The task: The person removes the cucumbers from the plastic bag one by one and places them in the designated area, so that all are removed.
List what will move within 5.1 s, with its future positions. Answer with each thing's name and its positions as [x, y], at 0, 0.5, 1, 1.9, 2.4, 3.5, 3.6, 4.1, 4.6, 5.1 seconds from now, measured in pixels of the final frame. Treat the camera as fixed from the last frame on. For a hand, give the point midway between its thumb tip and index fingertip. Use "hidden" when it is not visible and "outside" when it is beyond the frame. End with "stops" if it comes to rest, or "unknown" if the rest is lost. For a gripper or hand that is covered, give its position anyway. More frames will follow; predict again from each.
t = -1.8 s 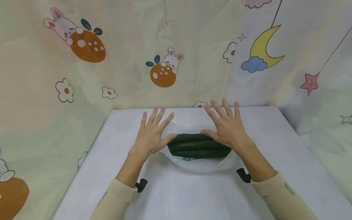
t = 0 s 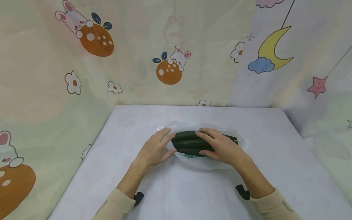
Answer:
long dark green cucumber: hidden hidden hidden hidden [202, 134] [202, 134] [202, 134] [198, 133] [198, 123] [200, 118]
left hand: [176, 143] [175, 142] [172, 149] [168, 152] [167, 153] stops
right hand: [200, 144] [202, 147] [204, 148] [205, 148] [205, 145] [205, 145] [206, 145] [206, 137] [206, 127] [208, 123]

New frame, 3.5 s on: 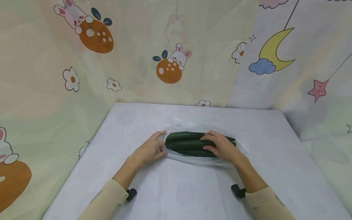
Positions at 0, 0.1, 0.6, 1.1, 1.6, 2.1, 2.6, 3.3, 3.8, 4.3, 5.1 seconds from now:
long dark green cucumber: [201, 134] [201, 134] [197, 134] [197, 123] [200, 119] [211, 112] [226, 108] [254, 118] [274, 124] [284, 135] [293, 148]
right hand: [204, 145] [204, 145] [205, 137] [205, 127] [207, 123] [217, 116] [231, 113] [257, 119] [277, 123] [287, 131] [296, 143]

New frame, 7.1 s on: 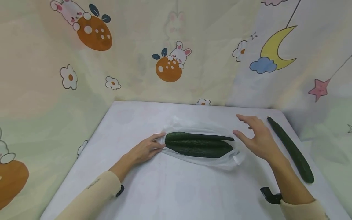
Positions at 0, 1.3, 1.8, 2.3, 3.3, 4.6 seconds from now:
right hand: [238, 125] [208, 133] [205, 139] [206, 140] [204, 138] [202, 135]

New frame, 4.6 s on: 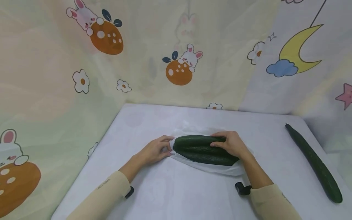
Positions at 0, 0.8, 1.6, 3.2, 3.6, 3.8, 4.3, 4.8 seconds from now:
tapered dark green cucumber: [206, 141] [205, 128] [234, 119] [326, 105] [337, 108] [342, 110] [313, 131] [307, 142]
right hand: [213, 142] [213, 132] [239, 123] [348, 94] unknown

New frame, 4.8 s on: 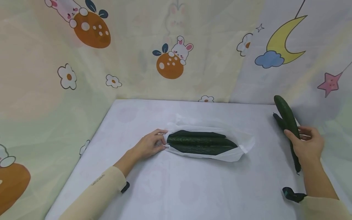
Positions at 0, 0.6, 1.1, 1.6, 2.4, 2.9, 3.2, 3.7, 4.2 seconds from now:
tapered dark green cucumber: [293, 130] [291, 135] [284, 137] [284, 138] [293, 146] stops
right hand: [295, 129] [295, 137] [290, 139] [288, 139] [269, 128] [258, 124] [249, 121] [239, 118] [222, 123]

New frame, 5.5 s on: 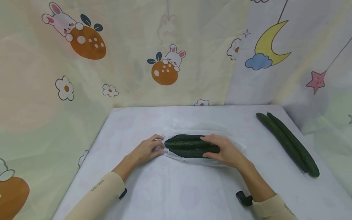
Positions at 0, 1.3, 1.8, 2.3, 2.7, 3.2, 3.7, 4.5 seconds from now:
thick dark green cucumber: [199, 153] [200, 156] [200, 156] [198, 148] [197, 140] [192, 131] [192, 117] [242, 82]
right hand: [204, 150] [203, 157] [203, 159] [206, 154] [205, 146] [202, 137] [202, 124] [247, 96]

